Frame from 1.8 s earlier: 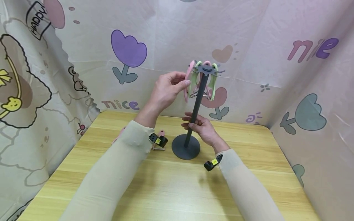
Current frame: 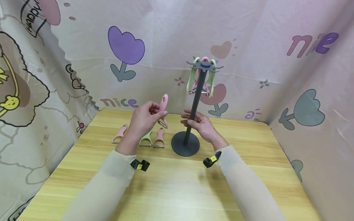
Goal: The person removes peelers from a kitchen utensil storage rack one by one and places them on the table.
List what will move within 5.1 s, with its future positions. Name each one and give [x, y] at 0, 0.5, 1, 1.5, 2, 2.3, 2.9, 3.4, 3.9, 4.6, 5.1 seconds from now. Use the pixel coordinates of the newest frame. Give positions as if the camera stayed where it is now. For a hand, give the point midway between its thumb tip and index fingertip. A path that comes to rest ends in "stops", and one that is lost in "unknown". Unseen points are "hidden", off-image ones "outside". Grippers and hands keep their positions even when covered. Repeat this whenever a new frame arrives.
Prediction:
pink peeler: [163, 110] [160, 128] [159, 145] [158, 157] [158, 160] stops
left hand: [159, 111] [157, 129] [156, 146] [154, 156] [154, 160] [154, 162] [154, 162] stops

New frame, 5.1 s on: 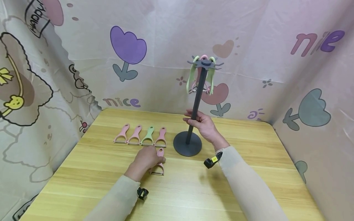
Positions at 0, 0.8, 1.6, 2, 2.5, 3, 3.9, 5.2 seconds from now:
left hand: [157, 163] [157, 163] [156, 163] [155, 152] [158, 119] [171, 98] [187, 75] [192, 72]

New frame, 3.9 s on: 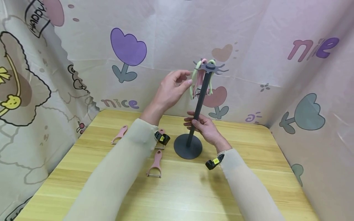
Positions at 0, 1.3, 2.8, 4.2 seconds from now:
green peeler: [194, 78] [192, 76] [173, 87] [151, 123]
left hand: [188, 77] [192, 75] [170, 88] [147, 123]

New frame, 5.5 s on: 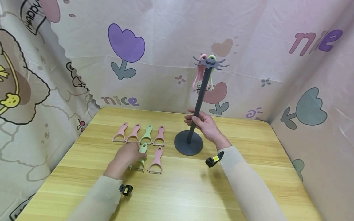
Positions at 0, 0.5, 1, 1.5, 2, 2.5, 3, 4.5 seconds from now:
left hand: [138, 158] [138, 159] [137, 159] [137, 159] [137, 159] [136, 159] [136, 159] [155, 116]

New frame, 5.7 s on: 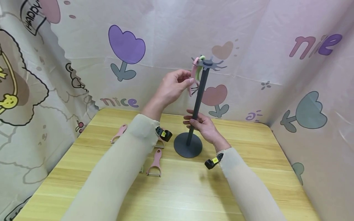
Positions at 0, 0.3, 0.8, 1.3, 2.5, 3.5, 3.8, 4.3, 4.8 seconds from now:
pink peeler: [193, 76] [194, 76] [194, 76] [192, 73] [179, 74] [172, 89] [167, 95] [159, 103] [151, 113]
left hand: [191, 78] [193, 77] [193, 76] [191, 74] [177, 74] [169, 89] [164, 96] [156, 104] [147, 114]

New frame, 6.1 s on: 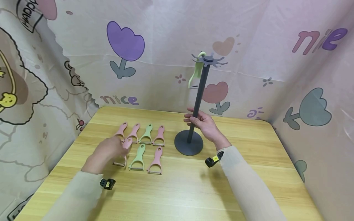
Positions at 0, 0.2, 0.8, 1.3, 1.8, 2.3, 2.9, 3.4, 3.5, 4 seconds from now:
left hand: [123, 144] [120, 155] stops

